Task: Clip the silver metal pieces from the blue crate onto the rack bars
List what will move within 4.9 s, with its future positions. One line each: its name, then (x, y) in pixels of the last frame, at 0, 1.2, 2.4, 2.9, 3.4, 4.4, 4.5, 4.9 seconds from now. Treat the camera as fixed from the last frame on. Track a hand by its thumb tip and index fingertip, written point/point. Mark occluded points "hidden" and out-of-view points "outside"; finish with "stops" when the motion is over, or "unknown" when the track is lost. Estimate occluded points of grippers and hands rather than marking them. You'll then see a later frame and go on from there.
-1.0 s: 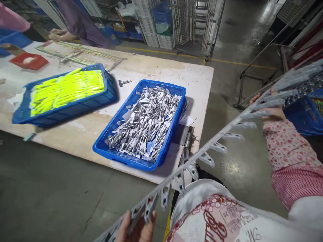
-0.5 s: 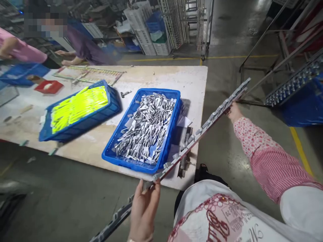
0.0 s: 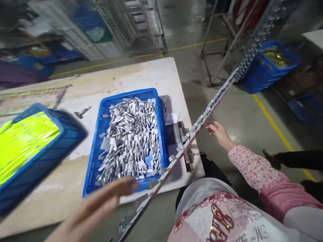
long grey rack bar with clips: (188, 143) (183, 154) (189, 144) stops
silver metal piece: hidden hidden hidden hidden (162, 179) (174, 139) stops
right hand: (209, 126)/(208, 124) (188, 146)/(186, 138) (175, 152)/(172, 145) unknown

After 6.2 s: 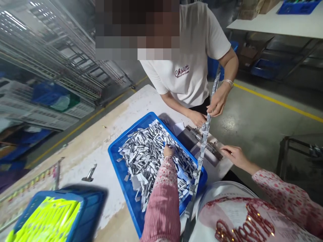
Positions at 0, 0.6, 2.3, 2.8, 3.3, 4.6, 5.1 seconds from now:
silver metal piece: hidden (187, 163) (192, 140) (198, 143) (201, 143) hidden hidden
silver metal piece: hidden hidden hidden hidden hidden (171, 153) (195, 185)
left hand: (175, 145)/(172, 145) (187, 166)/(184, 162) (195, 143)/(194, 142) (200, 146)/(201, 145) (198, 145)/(201, 140) (171, 153)/(167, 151) (189, 203)/(194, 180)
right hand: (222, 150)/(220, 150) (202, 168)/(196, 160) (196, 151)/(199, 148) (197, 151)/(198, 149) (198, 152)/(199, 148) (207, 174)/(202, 162) unknown

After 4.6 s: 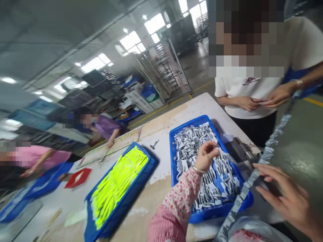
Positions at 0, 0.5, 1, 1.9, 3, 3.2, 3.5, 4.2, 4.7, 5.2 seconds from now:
silver metal piece: (220, 151) (249, 185) (252, 179) (243, 160) hidden hidden hidden hidden hidden hidden
left hand: (221, 151)/(217, 148) (243, 194)/(245, 183) (241, 180)/(247, 178) (243, 161)/(243, 159) (212, 183)/(214, 181) (212, 180)/(211, 179) (213, 184)/(212, 180) (211, 177)/(209, 175) (216, 181)/(214, 179) (228, 226)/(219, 221)

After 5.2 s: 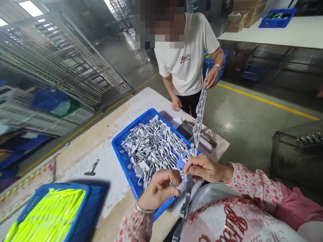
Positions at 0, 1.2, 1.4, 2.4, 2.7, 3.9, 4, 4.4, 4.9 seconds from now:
silver metal piece: (182, 184) (178, 146) (179, 141) hidden hidden hidden hidden hidden hidden
silver metal piece: hidden hidden hidden hidden hidden (183, 163) (183, 164) (176, 152) (181, 158)
left hand: (179, 185)/(176, 188) (180, 152)/(179, 147) (182, 146)/(181, 142) (174, 158)/(176, 154) (178, 170)/(180, 168) (185, 167)/(189, 162) (183, 165)/(188, 161) (179, 155)/(178, 152) (181, 158)/(182, 157)
right hand: (188, 172)/(183, 173) (193, 151)/(194, 150) (188, 152)/(191, 147) (192, 155)/(192, 148) (200, 153)/(198, 150) (188, 166)/(185, 166) (187, 166)/(183, 162) (184, 166)/(187, 158) (184, 165)/(187, 162)

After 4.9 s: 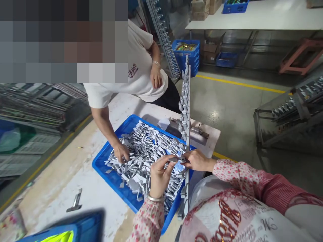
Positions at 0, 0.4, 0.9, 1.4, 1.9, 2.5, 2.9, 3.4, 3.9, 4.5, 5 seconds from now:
silver metal piece: hidden hidden hidden hidden (178, 186) (189, 184) (182, 184) (164, 176) (175, 176) (181, 157) (185, 156)
left hand: (176, 161)/(177, 159) (178, 161)/(179, 157) (186, 172)/(185, 169) (190, 167)/(189, 166) (159, 189)/(172, 178) (183, 204)/(181, 190) (177, 190)/(180, 184) (169, 178)/(164, 174) (178, 178)/(176, 175) (182, 159)/(181, 150) (185, 155)/(186, 147)
right hand: (181, 165)/(184, 161) (181, 167)/(185, 161) (190, 159)/(188, 155) (195, 155)/(192, 156) (187, 189)/(179, 175) (192, 181)/(193, 174) (178, 191)/(180, 183) (180, 179)/(182, 169) (180, 175)/(183, 171) (186, 164)/(184, 158) (189, 159)/(191, 161)

